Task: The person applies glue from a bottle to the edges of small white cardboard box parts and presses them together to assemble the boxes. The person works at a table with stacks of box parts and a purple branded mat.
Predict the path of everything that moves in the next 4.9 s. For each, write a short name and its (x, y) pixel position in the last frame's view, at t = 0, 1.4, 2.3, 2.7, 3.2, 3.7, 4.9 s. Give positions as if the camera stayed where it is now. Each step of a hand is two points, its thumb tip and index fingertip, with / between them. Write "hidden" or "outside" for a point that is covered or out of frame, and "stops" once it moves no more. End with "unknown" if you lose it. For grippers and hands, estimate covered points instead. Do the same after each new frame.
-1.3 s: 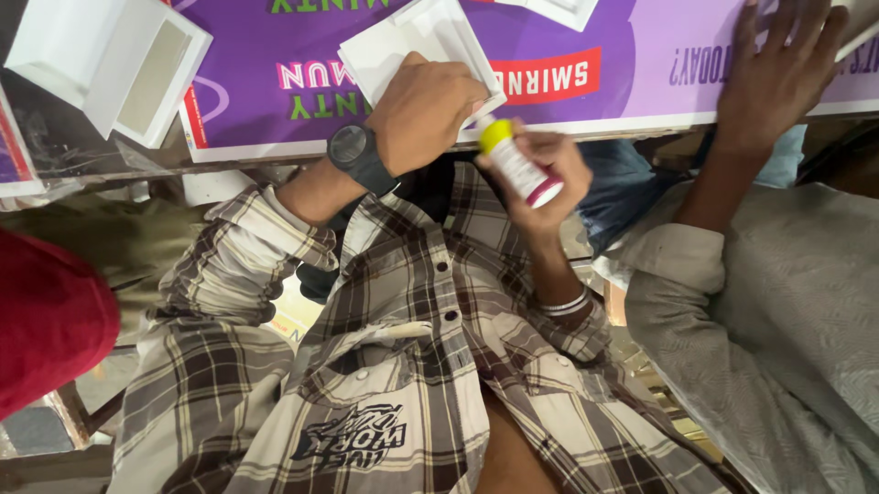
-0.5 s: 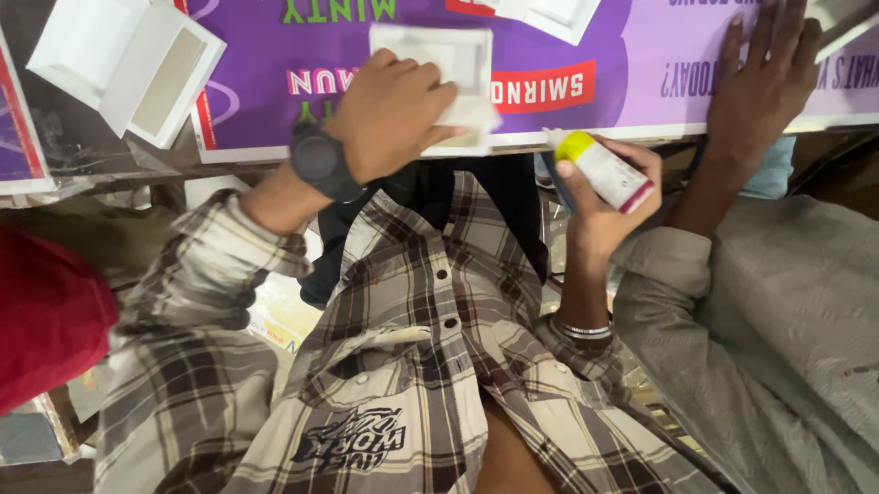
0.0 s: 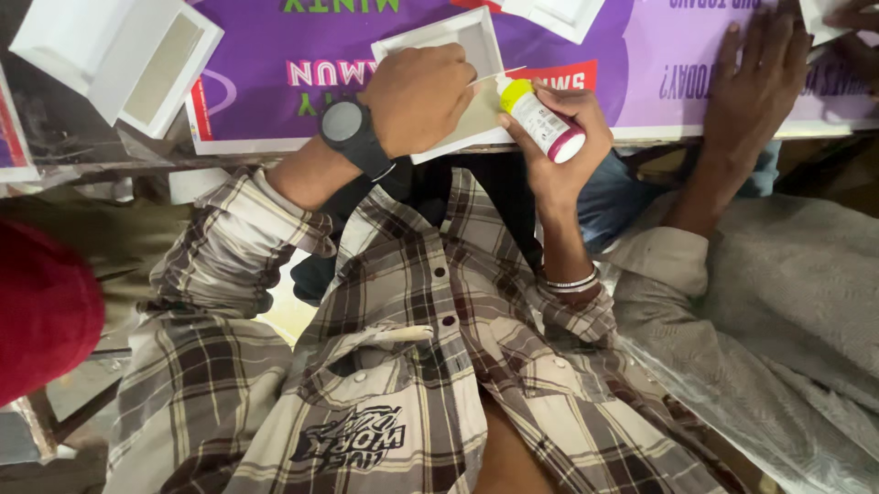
glue bottle with yellow cap: (540, 119) (435, 168) (509, 131) (525, 172) (623, 196) (617, 176) (669, 186)
small white cardboard box: (442, 85) (431, 82) (437, 73) (440, 76) (431, 75) (97, 3) (66, 16)
left hand: (471, 90)/(459, 91) (475, 60)/(427, 94) (486, 53)/(433, 75) (486, 87)/(457, 93) (478, 140)/(472, 64) (199, 43)/outside (195, 61)/outside
right hand: (502, 115)/(541, 97) (399, 168)/(429, 147) (470, 130)/(506, 112) (487, 168)/(527, 154) (581, 181)/(630, 175) (571, 163)/(625, 151) (669, 176)/(684, 161)

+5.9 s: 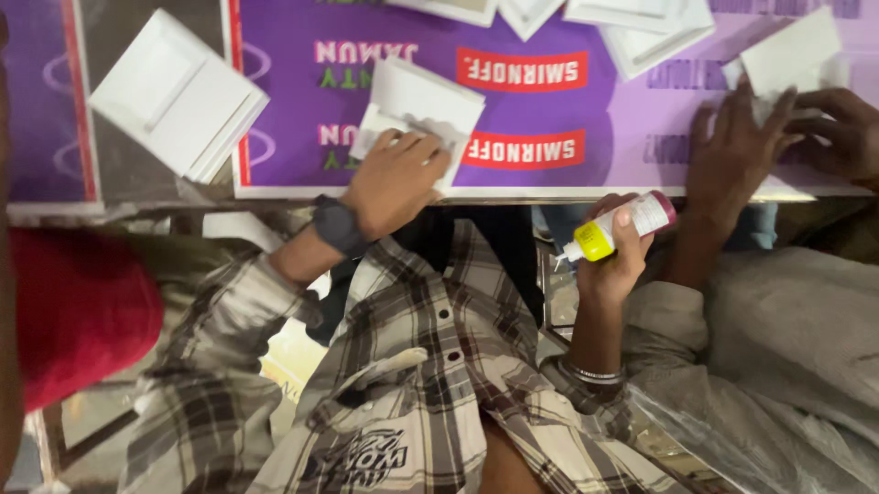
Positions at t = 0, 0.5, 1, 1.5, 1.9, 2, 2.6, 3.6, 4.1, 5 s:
glue bottle with yellow cap: (619, 228) (607, 219) (603, 223) (600, 218) (597, 220) (594, 216) (595, 216) (593, 195) (577, 185) (557, 182)
small white cardboard box: (418, 126) (419, 106) (417, 107) (415, 103) (413, 104) (412, 104) (412, 102) (481, 95) (484, 91) (495, 82)
left hand: (438, 196)/(444, 154) (435, 182)/(445, 173) (468, 177)/(454, 130) (467, 186)/(452, 128) (434, 183)/(399, 122) (430, 183)/(390, 123) (438, 190)/(390, 128) (499, 160)/(495, 144) (508, 158)/(521, 108) (505, 138)/(506, 130)
right hand: (623, 216)/(621, 207) (603, 210)/(605, 203) (599, 212)/(603, 203) (594, 207)/(601, 197) (591, 211)/(598, 199) (589, 206)/(595, 196) (589, 207)/(596, 197) (561, 188)/(597, 171) (545, 181)/(577, 163) (522, 177)/(559, 155)

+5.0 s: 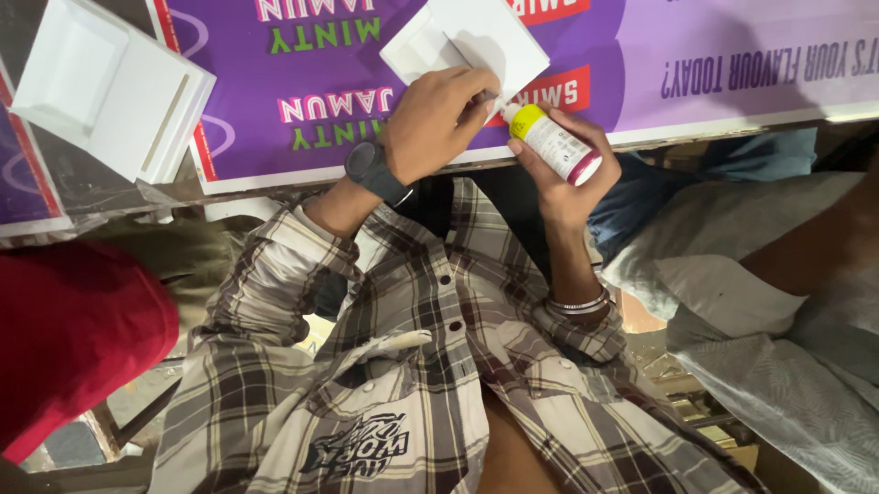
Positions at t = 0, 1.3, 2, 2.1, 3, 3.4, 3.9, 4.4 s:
glue bottle with yellow cap: (554, 144) (622, 170) (651, 177) (645, 179) (563, 144) (511, 176) (576, 133) (670, 164)
small white cardboard box: (464, 52) (448, 72) (465, 60) (464, 55) (461, 54) (458, 56) (460, 55) (442, 66)
left hand: (491, 103)/(491, 92) (451, 164)/(453, 129) (521, 112)/(521, 94) (505, 111)/(498, 108) (503, 97)/(498, 101) (500, 94)/(497, 98) (501, 96)/(498, 100) (433, 136)/(441, 134)
right hand: (514, 142)/(554, 113) (595, 166)/(625, 146) (632, 174)/(640, 154) (617, 173)/(641, 153) (525, 136)/(564, 124) (474, 176)/(509, 162) (536, 122)/(577, 113) (660, 154)/(669, 138)

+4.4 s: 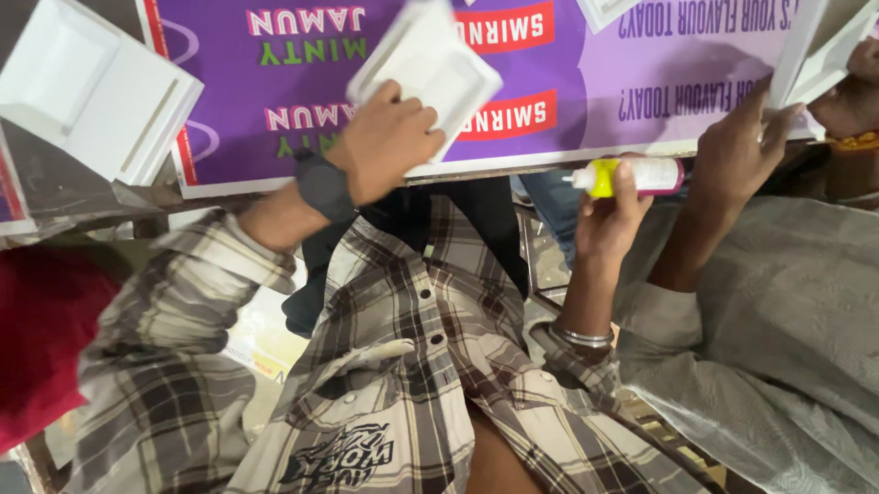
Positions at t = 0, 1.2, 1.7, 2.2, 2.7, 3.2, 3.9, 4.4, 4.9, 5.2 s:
glue bottle with yellow cap: (632, 177) (515, 164) (604, 162) (545, 137) (542, 158) (453, 161) (450, 199) (521, 171) (493, 187) (607, 195)
small white cardboard box: (424, 82) (426, 88) (428, 92) (441, 116) stops
left hand: (415, 147)/(423, 145) (475, 110)/(473, 113) (412, 116)/(429, 109) (450, 109)/(442, 109) (448, 104)/(442, 105) (486, 95)/(446, 102) (485, 84)/(446, 103) (490, 89)/(443, 107) (494, 93)/(454, 111) (490, 164)/(464, 100)
right hand: (623, 168)/(630, 154) (479, 161)/(510, 147) (580, 161)/(607, 144) (508, 133)/(543, 122) (507, 154)/(538, 152) (418, 165)/(450, 147) (417, 195)/(446, 184) (489, 156)/(521, 153) (470, 180)/(504, 169) (574, 179)/(614, 185)

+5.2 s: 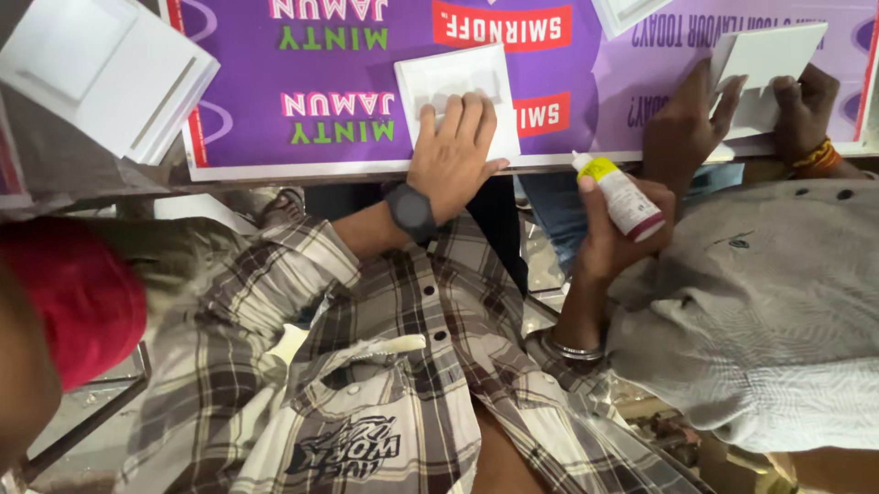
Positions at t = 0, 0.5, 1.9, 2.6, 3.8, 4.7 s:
glue bottle with yellow cap: (619, 196) (615, 196) (610, 175) (622, 142) (762, 74) (667, 113)
small white cardboard box: (457, 107) (144, 35) (111, 63) (110, 60) (99, 54) (99, 54)
left hand: (505, 161)/(484, 96) (258, 43)/outside (208, 70)/outside (207, 66)/outside (410, 165)/(401, 111) (439, 149)/(445, 102)
right hand: (588, 179)/(626, 187) (582, 179)/(622, 176) (593, 165)/(634, 151) (615, 149)/(635, 139) (716, 102)/(793, 55) (652, 117)/(718, 91)

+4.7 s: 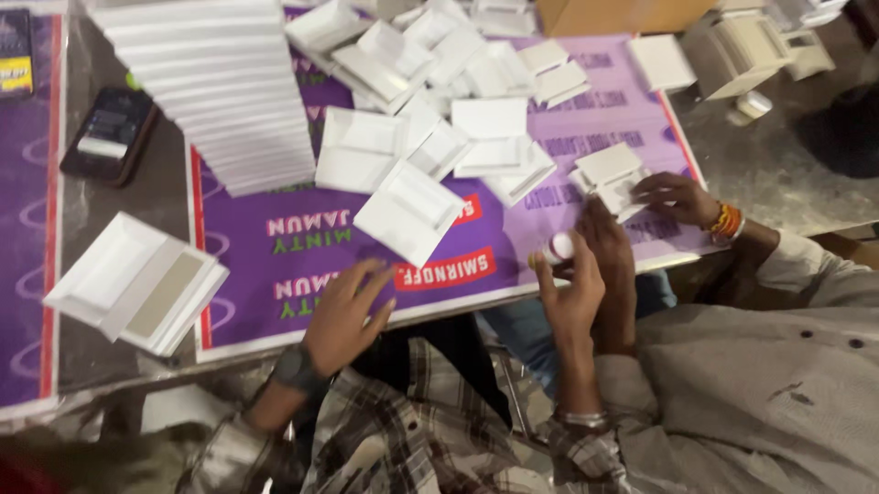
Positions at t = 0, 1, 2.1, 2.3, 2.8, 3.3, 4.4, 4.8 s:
glue bottle with yellow cap: (554, 251) (562, 265) (554, 272) (552, 271) (556, 268) (551, 277) (575, 274) (568, 271)
small white cardboard box: (409, 213) (383, 250) (371, 254) stops
left hand: (392, 305)/(391, 270) (379, 306)/(392, 290) (383, 304)/(395, 284) (383, 323)/(361, 282) (397, 316)/(349, 273) (389, 317)/(349, 283) (329, 257)/(316, 244) (335, 260)/(318, 236)
right hand: (545, 256)/(580, 232) (532, 272)/(579, 248) (523, 275)/(565, 255) (521, 275)/(562, 255) (523, 272)/(569, 254) (520, 282)/(559, 269) (539, 274)/(585, 259) (530, 271)/(574, 258)

